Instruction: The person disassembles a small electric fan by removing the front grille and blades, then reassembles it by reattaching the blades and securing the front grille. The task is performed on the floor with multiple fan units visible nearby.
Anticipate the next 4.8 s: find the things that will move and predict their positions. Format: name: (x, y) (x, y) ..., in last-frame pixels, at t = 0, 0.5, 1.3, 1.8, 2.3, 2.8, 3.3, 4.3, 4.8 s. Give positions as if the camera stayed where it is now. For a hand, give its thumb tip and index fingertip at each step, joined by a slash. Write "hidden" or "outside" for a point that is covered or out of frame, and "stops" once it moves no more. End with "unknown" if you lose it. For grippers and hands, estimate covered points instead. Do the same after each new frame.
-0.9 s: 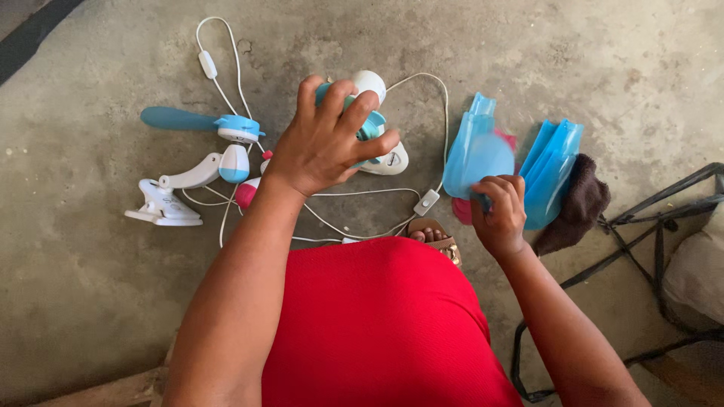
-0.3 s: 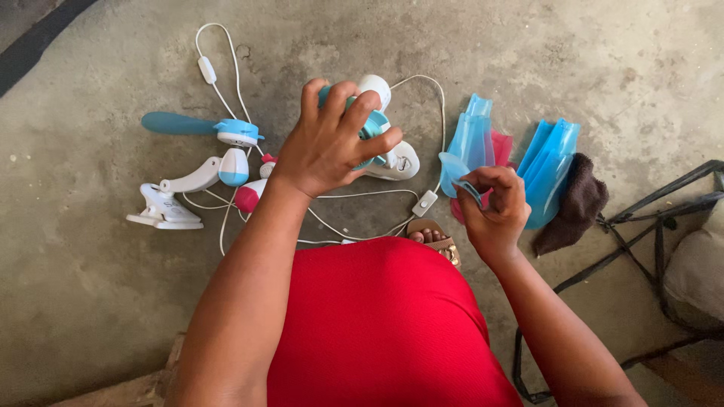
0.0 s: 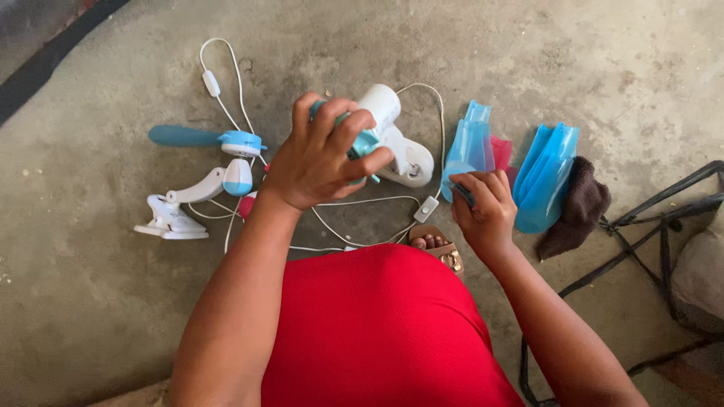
teal and white clip fan: (376, 133) (376, 138) (360, 134) (361, 137) (362, 136) (357, 138) (352, 132) (367, 143) (358, 153)
single translucent blue fan blade: (462, 190) (469, 153) hidden hidden hidden hidden hidden hidden hidden
stack of light blue fan blades: (469, 145) (469, 145) (451, 153) (449, 156) (446, 155) (431, 147) (429, 142) (422, 192) (422, 192)
stack of pink fan blades: (499, 158) (499, 158) (499, 158) (481, 183) (487, 179) stops
left hand: (367, 165)/(386, 153) (370, 170)/(396, 144) (355, 156)/(377, 108) (354, 156)/(376, 111) (351, 153)/(376, 108) (349, 154)/(374, 109) (346, 149)/(369, 108) (372, 117)/(379, 95) (296, 111)/(283, 108)
right hand: (455, 189)/(457, 178) (473, 142)/(486, 105) (450, 152)/(482, 122) (494, 179)/(503, 165) (456, 183)/(478, 179) (437, 174)/(465, 155) (449, 168)/(466, 157) (346, 159)/(371, 122) (355, 182)/(389, 144)

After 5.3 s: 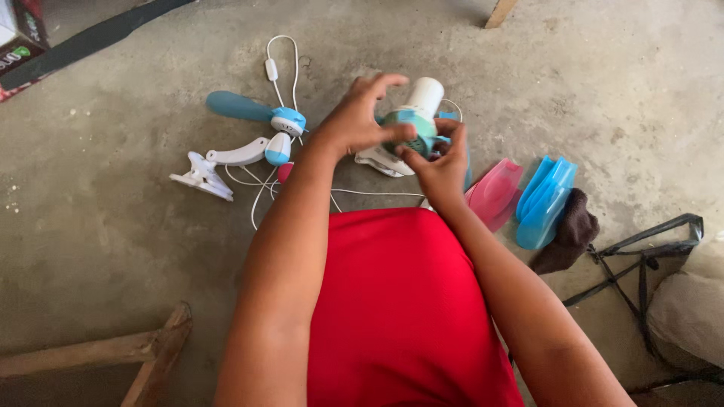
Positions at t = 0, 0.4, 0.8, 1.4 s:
teal and white clip fan: (412, 124) (381, 111) (366, 110) (366, 103)
stack of light blue fan blades: (465, 158) (465, 158) (452, 145) (453, 145)
left hand: (411, 135)/(401, 86) (384, 137)/(374, 97) (372, 130)/(356, 95) (368, 121)/(354, 87)
right hand: (400, 150)/(432, 124) (429, 160)/(438, 142) (443, 172)/(470, 152) (442, 174)/(475, 158)

